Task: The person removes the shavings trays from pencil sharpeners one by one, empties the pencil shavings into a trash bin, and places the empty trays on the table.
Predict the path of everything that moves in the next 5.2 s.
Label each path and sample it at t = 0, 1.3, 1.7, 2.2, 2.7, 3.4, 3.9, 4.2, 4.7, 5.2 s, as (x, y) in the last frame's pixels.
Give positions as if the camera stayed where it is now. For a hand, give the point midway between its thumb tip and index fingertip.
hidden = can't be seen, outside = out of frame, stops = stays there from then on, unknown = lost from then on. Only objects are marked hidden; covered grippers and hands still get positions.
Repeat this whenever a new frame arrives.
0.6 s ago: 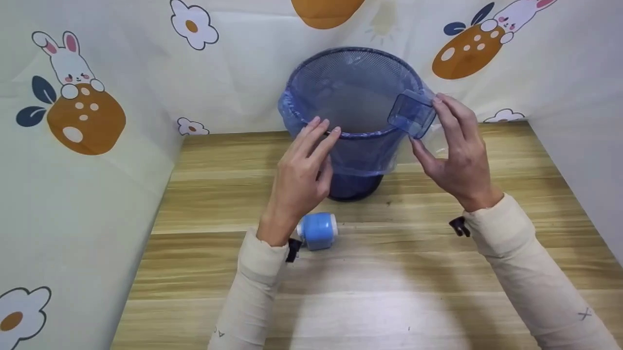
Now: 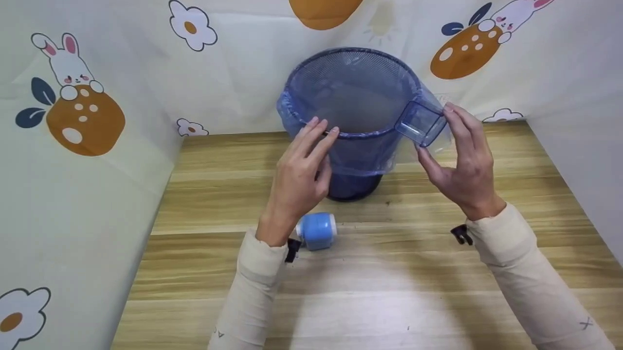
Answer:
clear blue-gray plastic shavings tray: (422, 123) (416, 151) (411, 158) (405, 168) (399, 177) (389, 192) (385, 201) (383, 206) (382, 212) (380, 217)
right hand: (429, 130) (422, 159) (417, 166) (412, 175) (404, 184) (395, 197) (391, 206) (388, 211) (387, 216) (384, 221)

